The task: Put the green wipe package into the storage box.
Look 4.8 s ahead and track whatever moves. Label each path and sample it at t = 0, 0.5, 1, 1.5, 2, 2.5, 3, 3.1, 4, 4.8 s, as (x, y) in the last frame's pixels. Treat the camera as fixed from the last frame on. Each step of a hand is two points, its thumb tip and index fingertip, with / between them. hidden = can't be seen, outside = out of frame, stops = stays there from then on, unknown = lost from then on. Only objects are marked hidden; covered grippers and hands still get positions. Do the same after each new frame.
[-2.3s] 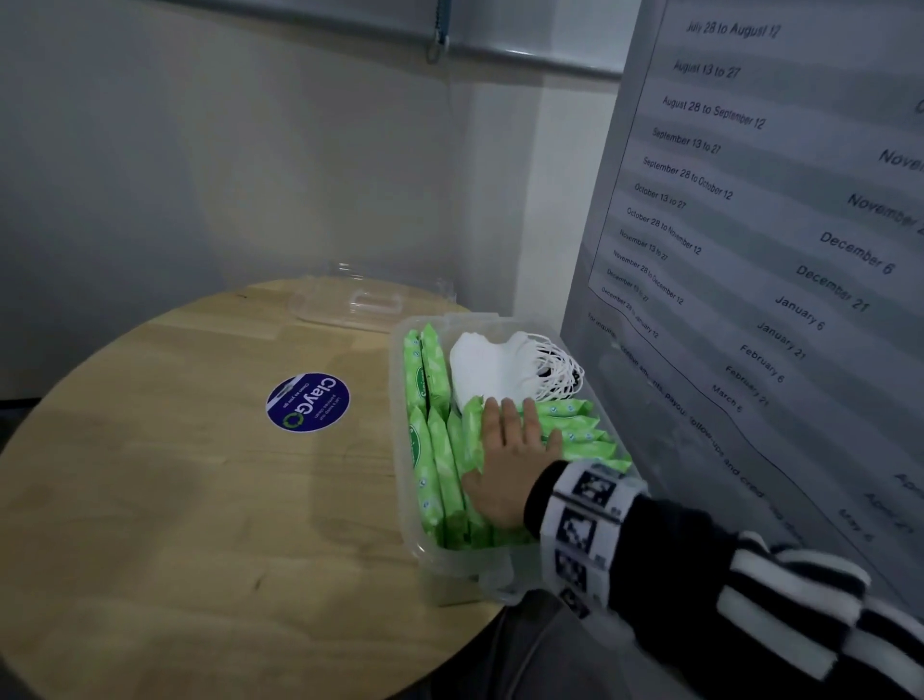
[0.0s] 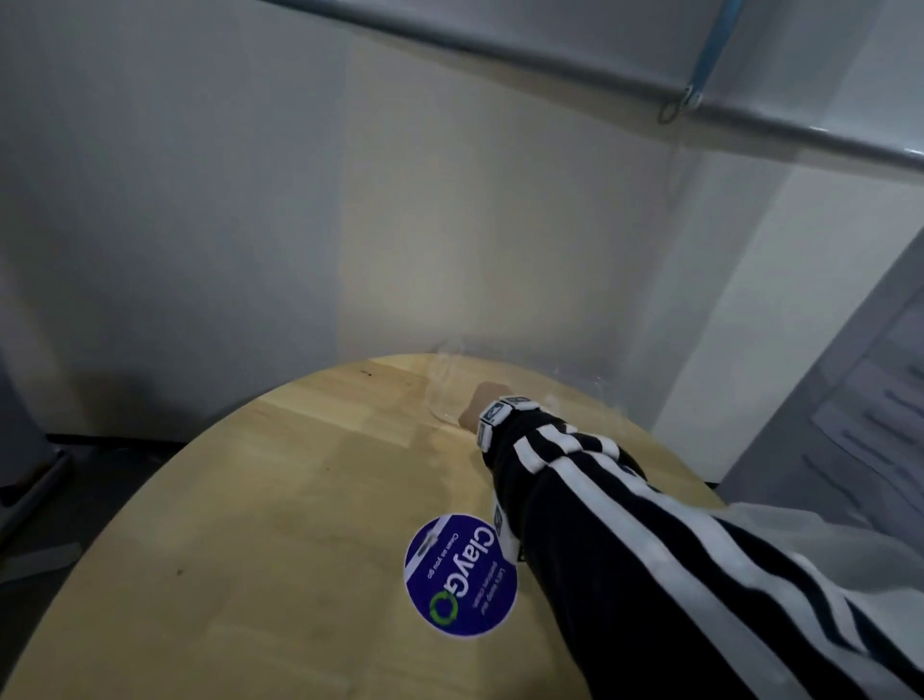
clear plastic lid with handle: (520, 393) hidden hidden hidden hidden hidden hidden hidden outside outside

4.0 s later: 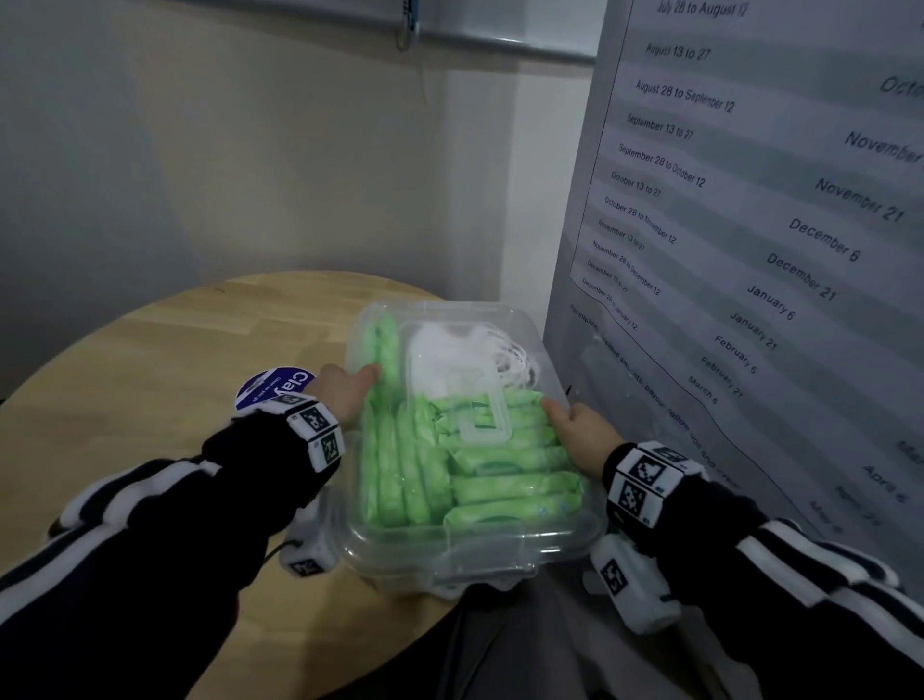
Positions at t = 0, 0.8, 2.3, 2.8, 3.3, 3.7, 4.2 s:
clear plastic lid with handle: (459, 426) (437, 411) (439, 409) (446, 419) (435, 423) (433, 422) (439, 415)
left hand: (378, 364)/(341, 379) (370, 350)/(352, 326) (363, 340)/(331, 348) (430, 304)/(422, 291) (431, 290)/(397, 298) (420, 294)/(408, 300) (425, 308)/(420, 308)
right hand: (543, 396)/(558, 424) (523, 379)/(541, 420) (434, 388)/(446, 410) (462, 427)/(473, 346) stops

